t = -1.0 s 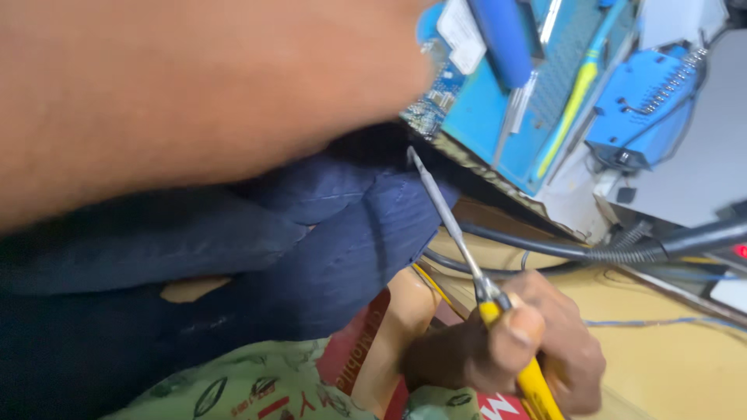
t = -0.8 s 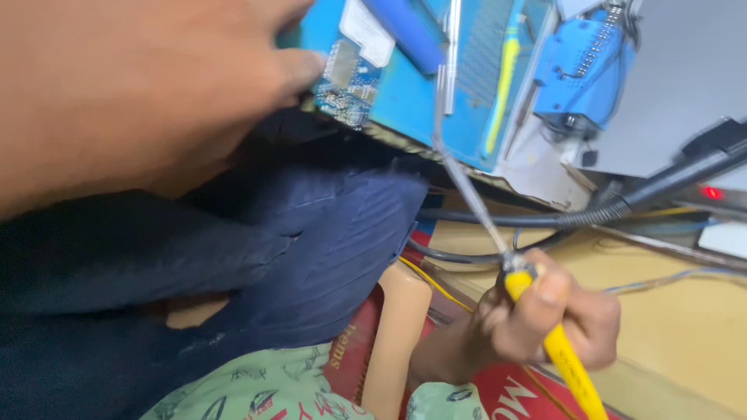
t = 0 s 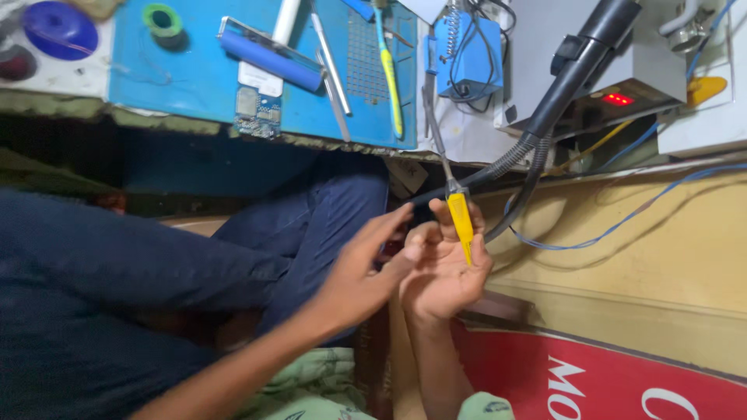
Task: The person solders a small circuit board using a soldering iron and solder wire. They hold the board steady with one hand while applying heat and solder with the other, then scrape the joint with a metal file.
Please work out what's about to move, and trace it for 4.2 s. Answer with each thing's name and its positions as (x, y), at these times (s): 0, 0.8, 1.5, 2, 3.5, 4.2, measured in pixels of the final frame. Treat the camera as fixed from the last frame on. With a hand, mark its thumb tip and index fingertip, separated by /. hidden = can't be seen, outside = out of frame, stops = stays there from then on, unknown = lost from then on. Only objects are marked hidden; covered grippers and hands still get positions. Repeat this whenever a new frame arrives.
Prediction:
yellow-handled soldering iron: (454, 192) (385, 202) (372, 215) (367, 216) (370, 228) (370, 230)
flat metal file: (428, 91) (428, 91) (428, 91) (426, 97) (397, 172) (395, 158)
left hand: (413, 256)/(407, 211) (395, 218)/(394, 222) (375, 227)/(369, 230) (371, 226)/(365, 226) (374, 238)/(364, 233) (372, 239)/(366, 235)
right hand: (486, 240)/(463, 201) (459, 297)/(453, 299) (437, 119)/(444, 119) (428, 118)/(436, 107) (414, 214)/(417, 194) (414, 212)/(417, 193)

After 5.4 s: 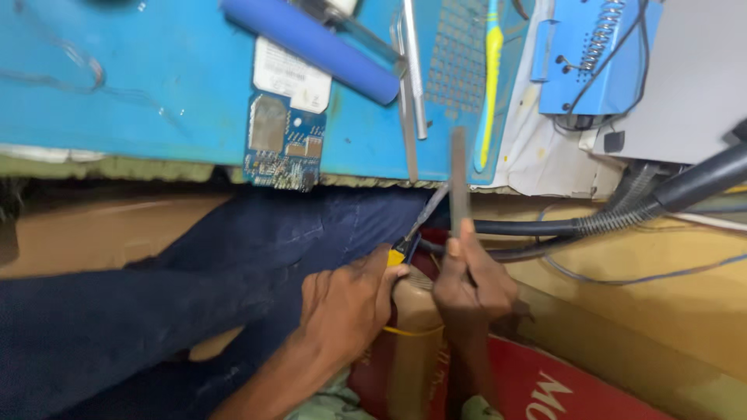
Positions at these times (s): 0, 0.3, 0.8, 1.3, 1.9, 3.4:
yellow-handled soldering iron: (402, 247) (371, 231) (362, 219) (361, 221) (359, 221) (367, 217)
flat metal file: (459, 192) (511, 191) (468, 182) (463, 146) (459, 177) (472, 142)
left hand: (399, 268)/(384, 257) (362, 254)/(351, 235) (345, 239)/(336, 230) (344, 238)/(334, 231) (344, 240)/(330, 238) (360, 240)/(331, 236)
right hand: (465, 238)/(479, 222) (493, 253)/(507, 231) (471, 227)/(458, 236) (469, 223)/(457, 234) (467, 220)/(453, 233) (476, 208)/(461, 227)

